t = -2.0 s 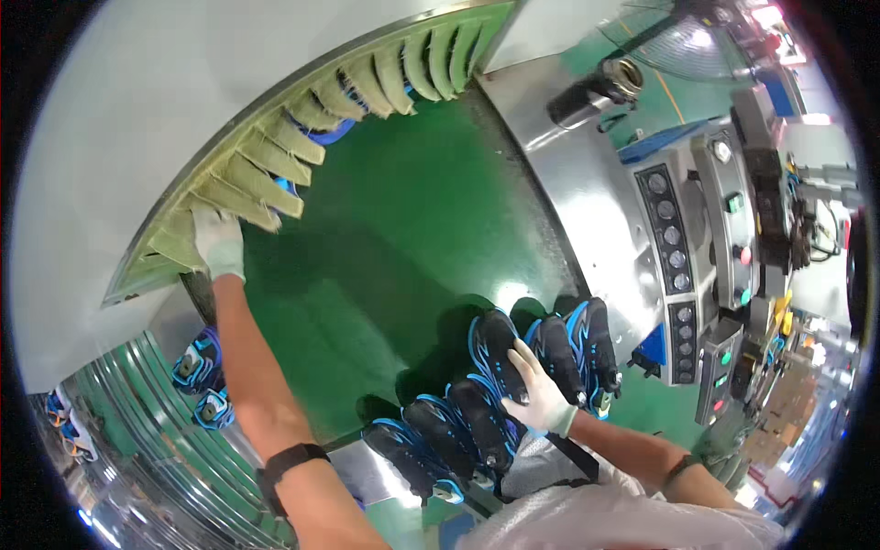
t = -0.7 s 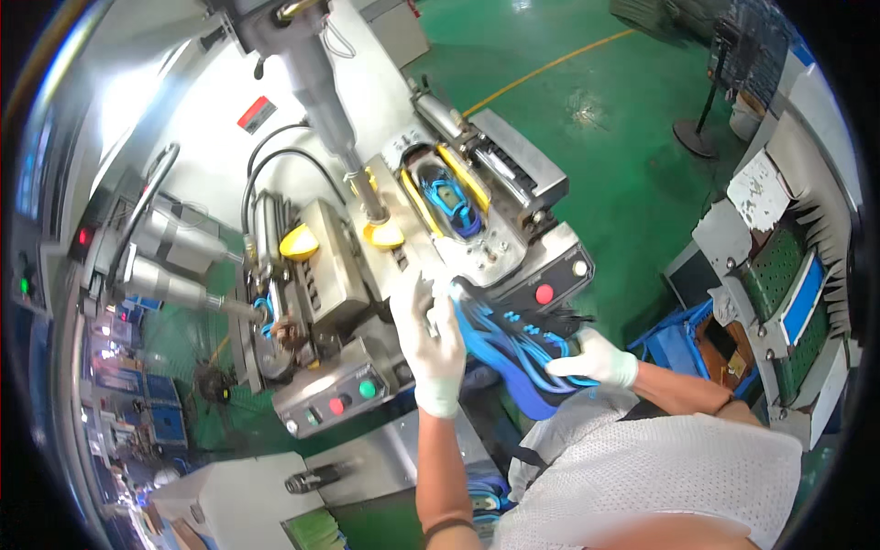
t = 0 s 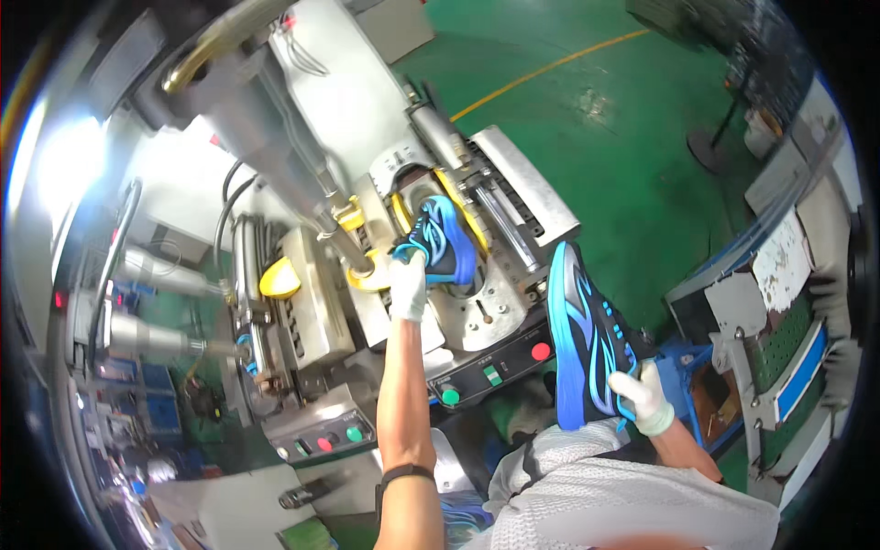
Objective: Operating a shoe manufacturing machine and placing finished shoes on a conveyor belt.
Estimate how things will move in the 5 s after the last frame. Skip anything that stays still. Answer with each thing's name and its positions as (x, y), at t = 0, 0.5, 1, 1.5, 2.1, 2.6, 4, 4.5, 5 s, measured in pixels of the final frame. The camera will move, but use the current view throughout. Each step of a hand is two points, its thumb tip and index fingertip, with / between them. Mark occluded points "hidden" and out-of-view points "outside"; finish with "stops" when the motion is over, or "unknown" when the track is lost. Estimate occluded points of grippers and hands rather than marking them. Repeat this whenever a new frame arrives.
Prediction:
black and blue sneaker: (591, 341) (451, 228) (423, 253) (423, 227) stops
black and blue sneaker: (440, 243) (453, 460) (441, 491) (433, 488) (449, 478) (589, 474) hidden hidden hidden
black and blue sneaker: hidden hidden hidden (435, 517) (440, 509) (537, 465) (806, 314) hidden hidden
left hand: (419, 257)/(413, 253) (438, 500)/(430, 488) (462, 500)/(438, 514) (464, 519)/(441, 530) (463, 507)/(444, 511) (531, 487)/(513, 463) (409, 522)/(404, 518) outside outside
right hand: (612, 377)/(611, 333) (446, 232)/(455, 218) (429, 305)/(436, 261) (468, 455)/(440, 425) (465, 480)/(465, 459) (591, 488)/(604, 470) (603, 408)/(600, 401) (572, 411)/(575, 408) (539, 439)/(548, 426)

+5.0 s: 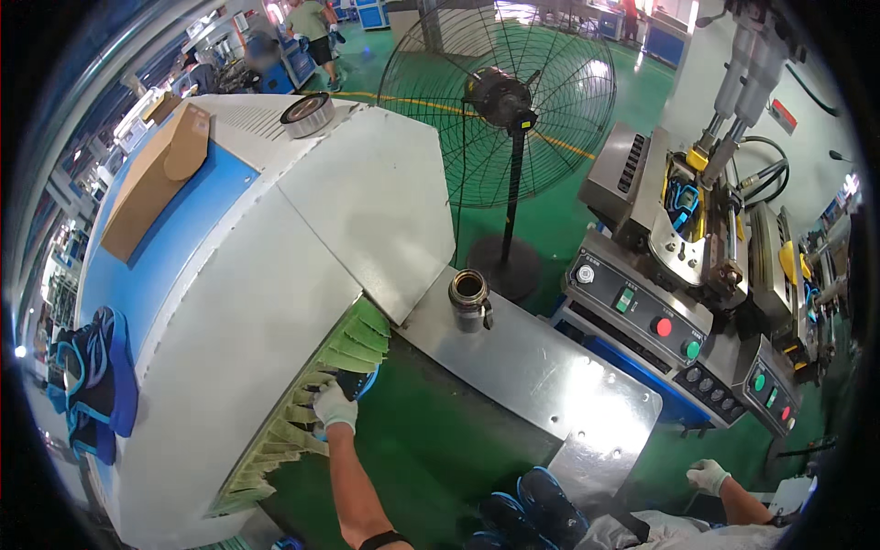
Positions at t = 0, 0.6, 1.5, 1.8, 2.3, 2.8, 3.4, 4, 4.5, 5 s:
black and blue sneaker: (682, 201) (682, 201) (673, 205) (676, 202) (607, 398) (563, 483) (582, 482) (579, 474) stops
black and blue sneaker: (349, 388) (548, 473) (795, 345) (784, 335) (711, 217) (660, 210) (701, 186) stops
left hand: (355, 400)/(336, 383) (534, 491)/(510, 470) (674, 211)/(658, 178) (680, 197)/(658, 168) (600, 419)/(570, 413) (581, 492)/(556, 500) (580, 484)/(546, 485) (333, 485)/(314, 476) (277, 455)/(267, 448) (446, 502)/(439, 498)
right hand: (689, 475)/(689, 474) (632, 451)/(615, 440) (809, 375)/(777, 349) (798, 368)/(777, 346) (712, 211)/(702, 211) (660, 197)/(667, 201) (674, 323)/(687, 280) (691, 432)/(697, 400) (704, 476)/(719, 454) (610, 513)/(614, 474)

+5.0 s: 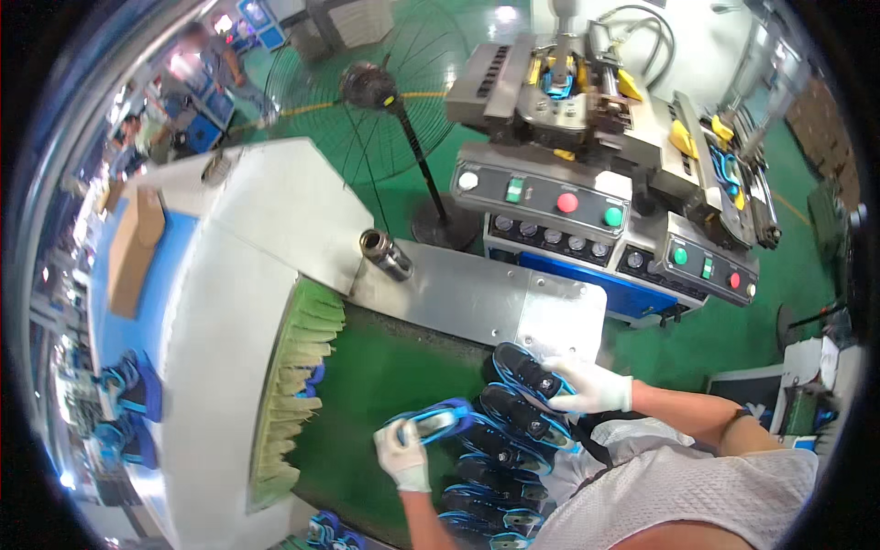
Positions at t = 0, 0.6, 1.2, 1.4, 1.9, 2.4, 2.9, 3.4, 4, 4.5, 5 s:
black and blue sneaker: (725, 168) (725, 168) (702, 169) (731, 177) (631, 321) (543, 347) (552, 348) (602, 348) (776, 387) (791, 483) hidden
black and blue sneaker: (533, 378) (533, 378) (533, 378) (533, 378) (533, 378) (533, 378) (532, 379) (539, 368) (757, 362) (820, 417) (831, 403)
black and blue sneaker: (429, 423) (769, 258) (800, 281) (799, 250) (713, 170) (735, 152) stops
left hand: (409, 425)/(403, 424) (730, 211)/(730, 179) (700, 171)/(688, 153) (713, 174)/(704, 166) (615, 356)/(600, 348) (565, 367)/(530, 373) (567, 382)/(525, 389) (565, 380)/(533, 382) (729, 403)/(729, 384) (806, 414)/(818, 393) (760, 395)/(764, 380)
right hand: (555, 404)/(548, 365) (743, 299)/(733, 292) (786, 326)/(772, 317) (787, 291)/(778, 281) (693, 173)/(698, 177) (692, 204)/(699, 178) (586, 364)/(582, 325) (614, 363)/(613, 355) (755, 417)/(748, 416) (782, 482)/(776, 500) (785, 396)/(788, 389)

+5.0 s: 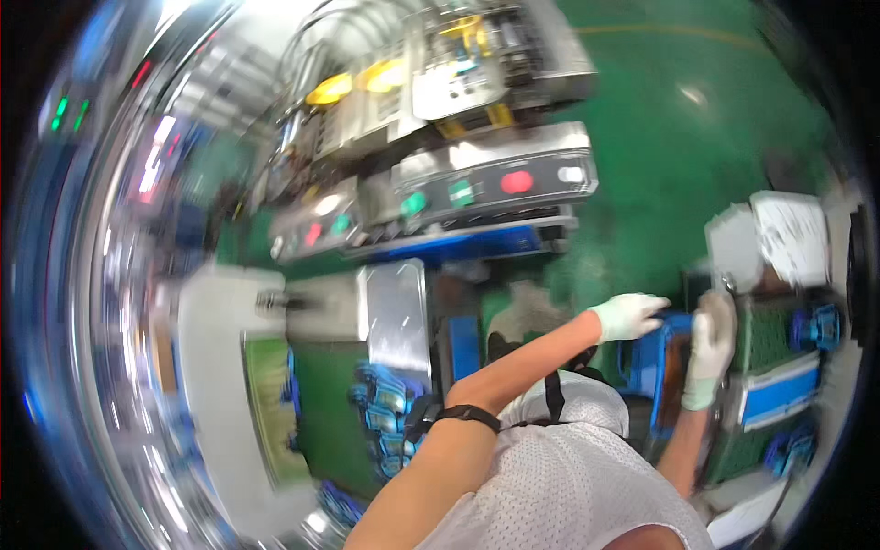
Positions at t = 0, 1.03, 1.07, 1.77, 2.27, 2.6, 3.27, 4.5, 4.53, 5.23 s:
black and blue sneaker: (286, 144) (286, 144) (286, 144) (286, 144) (286, 144) (286, 144) (325, 149) (372, 355) stops
black and blue sneaker: hidden (278, 381) (281, 381) (307, 372) (273, 329) (302, 215) (372, 151) (320, 148) (328, 144) (311, 157)
left hand: (650, 327)/(661, 301) (283, 379)/(275, 381) (283, 377)/(279, 380) (321, 380)/(312, 386) (255, 338)/(275, 311) (268, 219)/(284, 201) (330, 138)/(310, 131) (387, 359)/(369, 368) (386, 360)/(369, 368) (394, 352)/(378, 365)
right hand: (701, 324)/(718, 308) (521, 306)/(533, 296) (519, 307)/(531, 299) (404, 321)/(407, 308) (318, 330)/(328, 335) (354, 224)/(356, 222) (393, 176)/(414, 170) (311, 147)/(318, 145) (319, 147)/(325, 143) (298, 164)/(311, 142)

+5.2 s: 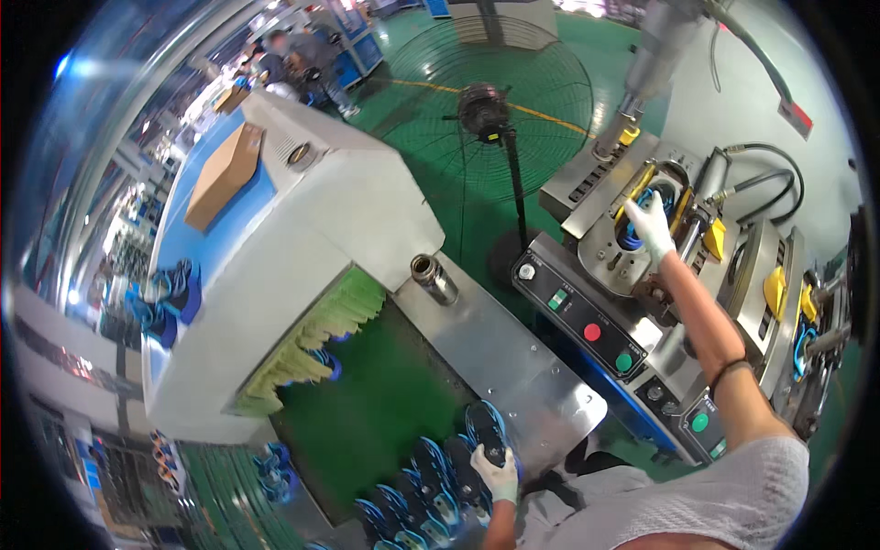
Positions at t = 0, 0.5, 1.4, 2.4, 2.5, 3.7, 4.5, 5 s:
black and blue sneaker: (803, 346) (803, 346) (803, 346) (803, 346) (803, 346) (584, 445) (535, 426) (540, 427)
black and blue sneaker: (642, 217) (663, 190) stops
black and blue sneaker: hidden hidden (301, 402) (748, 521) (756, 524) (775, 352) (797, 358) (797, 358)
left hand: (510, 450)/(483, 445) (401, 429)/(388, 420) (314, 398)/(310, 397) (766, 410)/(775, 379) (772, 386)/(774, 354) (562, 463)/(551, 447) (522, 460)/(484, 447) (513, 457)/(488, 437)
right hand: (629, 208)/(648, 198) (626, 372)/(637, 332) (647, 477)/(656, 463) (714, 529)/(716, 510) (719, 537)/(725, 516) (770, 338)/(774, 342) (626, 440)/(648, 401) (538, 450)/(553, 436)

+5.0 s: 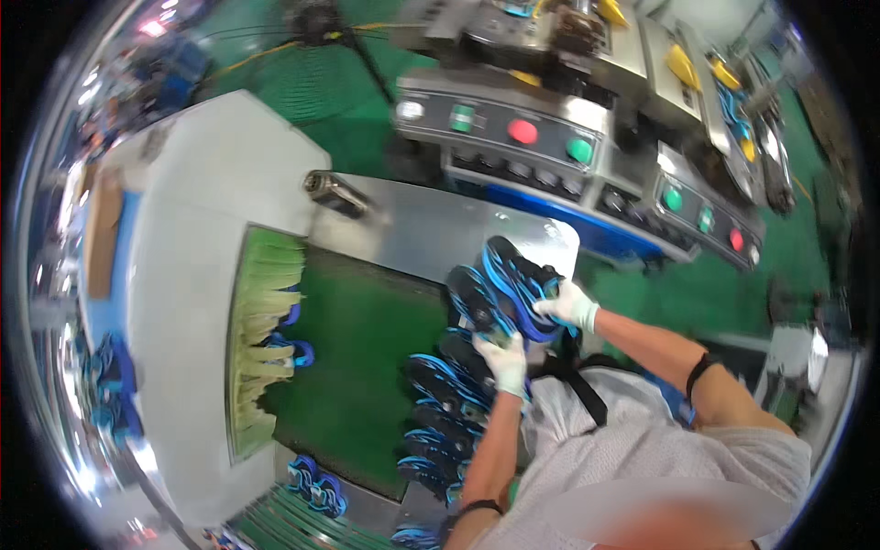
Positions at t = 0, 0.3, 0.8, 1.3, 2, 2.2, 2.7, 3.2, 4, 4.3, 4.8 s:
black and blue sneaker: (480, 309) (607, 291) (778, 404) (811, 411) (808, 421) hidden hidden hidden hidden hidden hidden
black and blue sneaker: (525, 286) (640, 312) (751, 446) (761, 480) hidden hidden hidden hidden hidden hidden hidden
black and blue sneaker: (520, 8) (520, 8) (520, 8) (520, 8) (520, 8) (520, 8) (520, 8) (520, 8) (520, 8) (525, 36) (530, 26)
black and blue sneaker: hidden hidden hidden hidden (301, 281) (301, 281) (300, 287) (365, 307) (605, 173) (707, 147) (695, 156)
left hand: (517, 333)/(480, 327) (596, 334)/(582, 311) (749, 400)/(757, 381) (796, 411)/(811, 385) (401, 349)/(384, 344) (406, 381)/(387, 376) (299, 285)/(274, 272) (371, 315)/(353, 312) (548, 120)/(538, 91) (525, 49)/(493, 38) (523, 26)/(485, 6)
right hand: (538, 308)/(544, 289) (645, 332)/(641, 332) (744, 456)/(740, 453) (770, 476)/(763, 497) (670, 326)/(671, 309) (654, 327)/(658, 314) (682, 303)/(682, 299) (629, 292)/(629, 286) (662, 199)/(624, 202) (741, 189)/(697, 156) (721, 184)/(701, 167)

